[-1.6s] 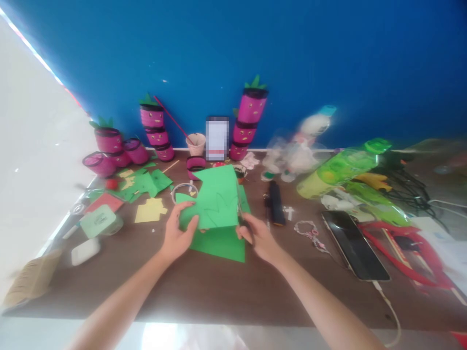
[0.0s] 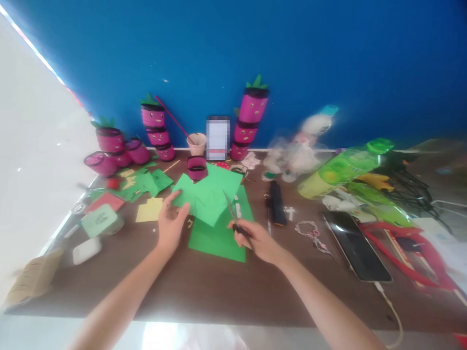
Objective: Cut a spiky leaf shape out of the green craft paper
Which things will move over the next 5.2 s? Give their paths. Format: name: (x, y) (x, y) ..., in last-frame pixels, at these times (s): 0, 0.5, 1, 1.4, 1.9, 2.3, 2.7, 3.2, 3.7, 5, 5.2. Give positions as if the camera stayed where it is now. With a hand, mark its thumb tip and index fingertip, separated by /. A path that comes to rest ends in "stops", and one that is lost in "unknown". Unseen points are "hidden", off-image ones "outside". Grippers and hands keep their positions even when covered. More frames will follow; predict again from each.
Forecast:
black-handled scissors: (235, 223) (233, 227) (233, 231) (233, 232) (233, 233) stops
left hand: (188, 204)/(179, 192) (189, 204)/(179, 195) (200, 213)/(181, 188) (202, 217)/(186, 190) (202, 218)/(186, 190) (202, 218)/(186, 190) (202, 218)/(186, 190) (202, 219)/(186, 190) (202, 218)/(186, 189) (200, 217)/(192, 195) (200, 218)/(192, 195)
right hand: (236, 234)/(230, 231) (232, 239)/(230, 238) (234, 242)/(231, 243) (235, 244)/(231, 246) (235, 247)/(232, 248) (236, 245)/(232, 247) (235, 245)/(232, 248) (236, 248)/(232, 248) (235, 246)/(233, 249) stops

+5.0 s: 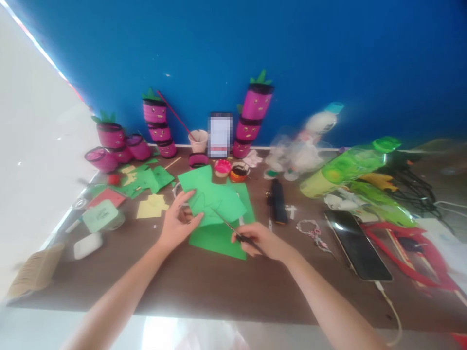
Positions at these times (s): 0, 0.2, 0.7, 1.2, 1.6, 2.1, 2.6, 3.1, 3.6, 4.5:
green craft paper with drawn leaf outline: (210, 198) (210, 198) (211, 198) (214, 199) (215, 202) (216, 204) (216, 204) (219, 206) (214, 207) (215, 207)
right hand: (236, 242)/(235, 245) (236, 242)/(236, 246) (237, 245)/(237, 246) (237, 246)/(239, 248) (238, 249)/(238, 250) (239, 252)/(239, 251) (241, 252)/(238, 251) (245, 250)/(238, 253) (248, 250)/(239, 253) (244, 254)/(239, 252)

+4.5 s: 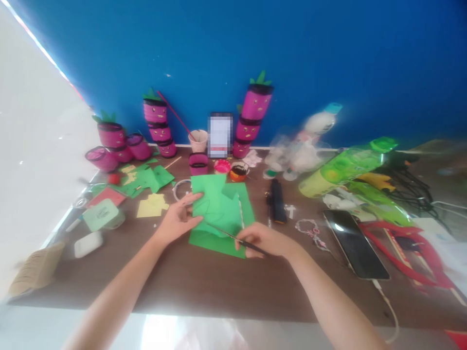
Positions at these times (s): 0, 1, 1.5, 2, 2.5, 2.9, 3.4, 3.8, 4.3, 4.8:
green craft paper with drawn leaf outline: (215, 206) (215, 199) (212, 200) (206, 200) (206, 203) (205, 204) (204, 204) (202, 204) stops
black-handled scissors: (238, 240) (231, 231) (230, 238) (229, 238) (229, 237) (229, 237) (230, 239) (228, 240) stops
left hand: (201, 218)/(201, 195) (205, 216)/(197, 192) (205, 216)/(196, 192) (209, 216)/(179, 186) (205, 211)/(173, 186) (205, 213)/(185, 188) (208, 215)/(194, 193) (208, 217)/(194, 194) (208, 218)/(193, 196) (208, 220)/(191, 198)
right hand: (244, 253)/(239, 251) (237, 253)/(229, 238) (229, 250)/(218, 244) (231, 247)/(217, 241) (231, 249)/(219, 241) (231, 247)/(218, 241) (233, 242)/(217, 244) (228, 241)/(223, 246) (229, 243)/(226, 248) (227, 243)/(220, 247)

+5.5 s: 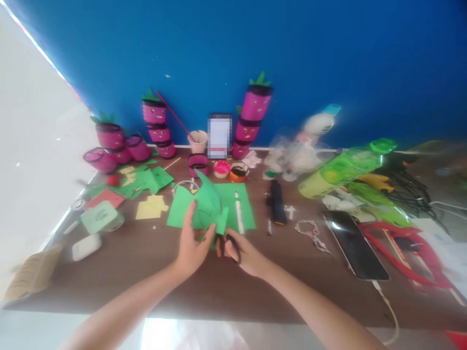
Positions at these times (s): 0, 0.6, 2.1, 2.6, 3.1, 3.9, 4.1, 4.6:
green craft paper with drawn leaf outline: (203, 206) (206, 202) (209, 204) (209, 203) (210, 203) (211, 206) stops
left hand: (211, 225)/(192, 202) (214, 226)/(194, 200) (217, 229)/(197, 203) (217, 228)/(196, 202) (216, 228)/(197, 201) (219, 230)/(200, 202) stops

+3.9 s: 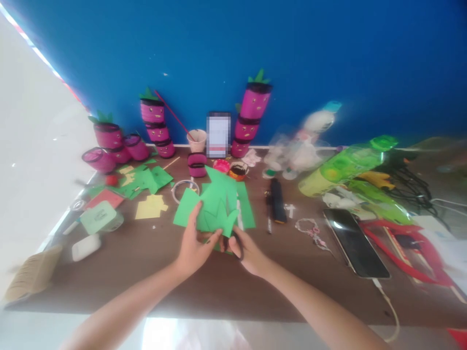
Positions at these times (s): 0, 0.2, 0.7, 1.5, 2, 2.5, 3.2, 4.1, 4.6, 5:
black-handled scissors: (231, 241) (231, 241) (233, 240) (235, 238) (235, 238) (235, 238) (235, 238) (235, 234) (234, 233) (232, 227)
left hand: (219, 229)/(199, 202) (219, 229)/(200, 201) (219, 230)/(201, 201) (216, 230)/(202, 200) (215, 230)/(201, 199) (215, 230)/(201, 200) (214, 229)/(203, 198) (210, 227)/(202, 197) (206, 222)/(199, 196) (203, 215)/(194, 194)
right hand: (231, 239)/(217, 237) (231, 238)/(217, 236) (233, 237)/(219, 233) (234, 235)/(226, 239) (234, 234)/(230, 240) (233, 233)/(229, 240) (233, 234)/(228, 238) (232, 235)/(230, 239) (231, 236)/(229, 239) (230, 236)/(224, 233)

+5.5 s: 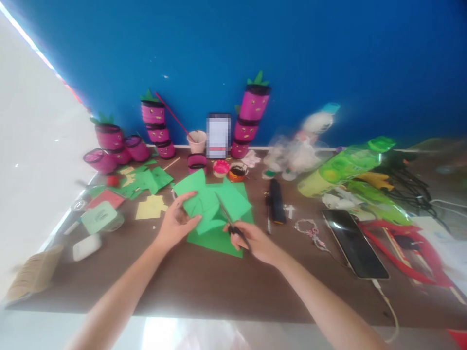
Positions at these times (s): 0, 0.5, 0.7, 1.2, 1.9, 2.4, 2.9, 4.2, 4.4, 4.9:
green craft paper with drawn leaf outline: (209, 200) (211, 200) (211, 200) (206, 198) (209, 204) (214, 220) (215, 223) stops
black-handled scissors: (231, 227) (233, 225) (233, 225) (230, 226) (236, 229) (241, 235) (245, 238) stops
left hand: (200, 216)/(193, 195) (198, 214)/(195, 196) (201, 213)/(197, 198) (201, 213)/(193, 194) (203, 221)/(200, 198) (205, 230)/(207, 206) (205, 234)/(208, 209) stops
right hand: (232, 234)/(226, 234) (233, 235)/(227, 233) (232, 235)/(227, 233) (231, 243)/(227, 229) (237, 235)/(238, 232) (243, 227)/(254, 245) (247, 233)/(252, 242) (250, 247)/(262, 246) stops

